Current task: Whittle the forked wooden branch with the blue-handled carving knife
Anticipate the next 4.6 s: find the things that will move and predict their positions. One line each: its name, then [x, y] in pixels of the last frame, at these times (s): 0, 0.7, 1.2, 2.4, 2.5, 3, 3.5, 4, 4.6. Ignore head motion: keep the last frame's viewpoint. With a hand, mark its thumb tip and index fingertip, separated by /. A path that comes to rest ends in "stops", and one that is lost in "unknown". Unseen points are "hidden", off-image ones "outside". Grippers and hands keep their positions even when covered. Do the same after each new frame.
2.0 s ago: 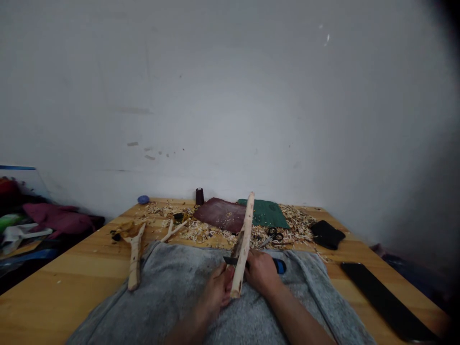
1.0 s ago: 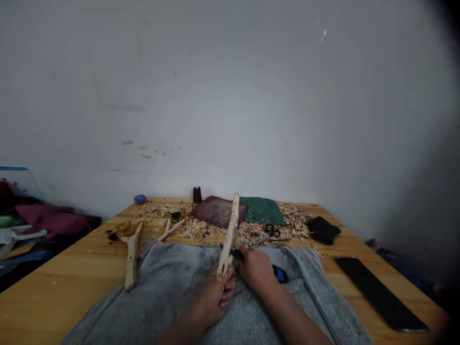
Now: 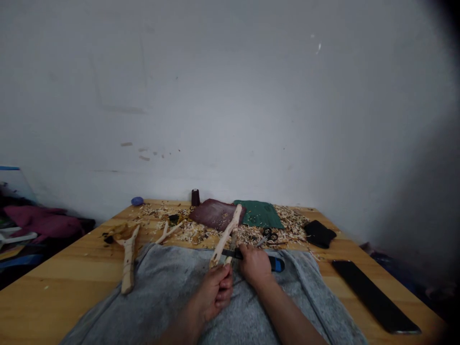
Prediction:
forked wooden branch: [227, 233] [232, 239] [234, 237] [237, 243] [238, 242] [235, 240] [228, 237] [228, 236] [234, 241]
blue-handled carving knife: [254, 259] [254, 263] [254, 257] [254, 268] [254, 266] [254, 259] [255, 266] [255, 260] [254, 268]
left hand: [231, 265]/[228, 275] [234, 270]/[227, 283] [234, 268]/[226, 281] [231, 272]/[234, 278] [232, 270]/[233, 277] [232, 269]/[227, 277] [230, 268]/[225, 278] [231, 269]/[226, 279] [232, 275]/[228, 280]
right hand: [245, 256]/[242, 253] [240, 264]/[239, 263] [245, 258]/[241, 255] [236, 265]/[237, 265] [236, 264]/[237, 264] [245, 259]/[242, 255] [244, 262]/[241, 258] [247, 259]/[244, 255] [240, 267]/[240, 266]

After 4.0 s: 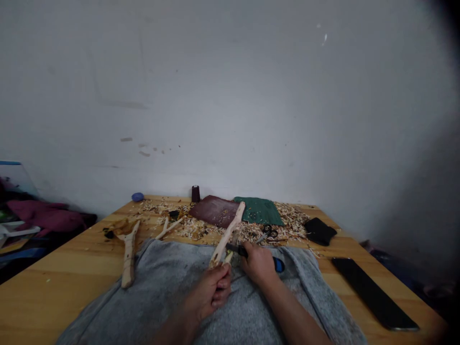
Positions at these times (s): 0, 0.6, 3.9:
right hand: [246, 255]/[244, 251] [240, 263]/[240, 262] [238, 259]/[238, 258]

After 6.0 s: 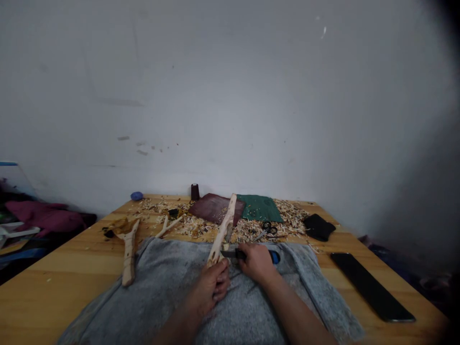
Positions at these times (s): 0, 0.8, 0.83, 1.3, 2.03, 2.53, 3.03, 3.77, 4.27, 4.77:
forked wooden branch: [224, 228] [225, 230] [225, 230] [227, 230] [237, 232] [244, 233] [243, 234] [225, 229] [239, 233] [240, 235]
blue-handled carving knife: [249, 255] [253, 255] [254, 255] [265, 248] [250, 262] [253, 262] [254, 255] [257, 251] [251, 261] [252, 257]
right hand: [242, 257]/[240, 254] [245, 254]/[241, 253] [245, 253]/[241, 252] [257, 242]/[256, 239] [236, 261]/[237, 261] [239, 261]/[238, 260] [245, 251]/[243, 249] [249, 249]/[247, 244] [237, 260]/[238, 261] [241, 254]/[241, 253]

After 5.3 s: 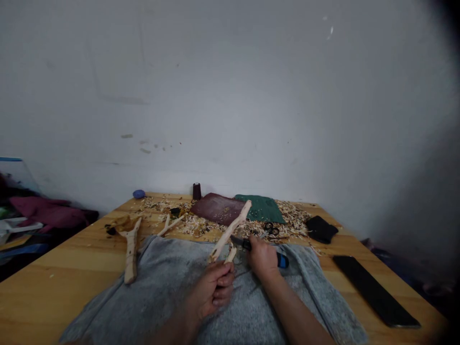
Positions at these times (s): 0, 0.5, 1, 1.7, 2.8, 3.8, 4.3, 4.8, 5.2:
forked wooden branch: [231, 229] [233, 232] [238, 234] [235, 234] [235, 233] [234, 233] [236, 233] [243, 229] [247, 227]
blue-handled carving knife: [259, 250] [251, 261] [252, 260] [252, 262] [253, 261] [245, 258] [252, 252] [260, 256] [255, 260]
right hand: [253, 246]/[250, 244] [240, 261]/[240, 259] [240, 257]/[239, 255] [240, 260]/[240, 260] [242, 257]/[241, 258] [241, 258]/[233, 246] [249, 248]/[245, 244] [249, 256]/[243, 246] [243, 261]/[240, 257]

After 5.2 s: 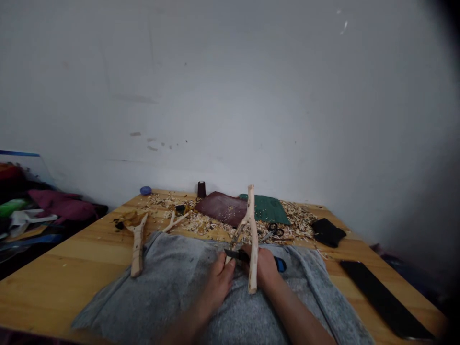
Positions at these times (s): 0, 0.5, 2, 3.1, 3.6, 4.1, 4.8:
forked wooden branch: [252, 226] hidden [244, 222] [247, 226] [239, 221] [234, 218] [241, 219]
blue-handled carving knife: [258, 260] [259, 259] [262, 256] [280, 245] [253, 258] stops
right hand: [247, 260]/[244, 256] [249, 256]/[246, 253] [252, 255]/[248, 249] [271, 240]/[272, 236] [248, 256]/[240, 247] [247, 255]/[241, 247] [248, 251]/[242, 242]

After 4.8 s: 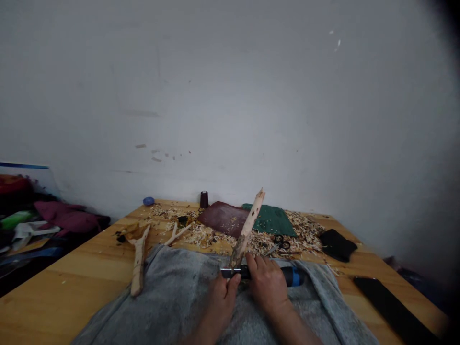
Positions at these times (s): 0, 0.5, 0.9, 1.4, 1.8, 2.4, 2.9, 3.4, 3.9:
blue-handled carving knife: [262, 274] [263, 275] [267, 269] [260, 277] [259, 278] [261, 276] [261, 273] [276, 262] [261, 272]
left hand: [237, 273]/[241, 281] [236, 273]/[238, 284] [235, 275]/[234, 281] [240, 282]/[238, 285] unknown
right hand: [254, 267]/[247, 256] [255, 266]/[249, 255] [263, 267]/[254, 255] [255, 269]/[247, 267] [252, 271]/[247, 268] [253, 267]/[248, 259] [254, 265]/[250, 256] [272, 257]/[267, 246] [257, 271]/[249, 263]

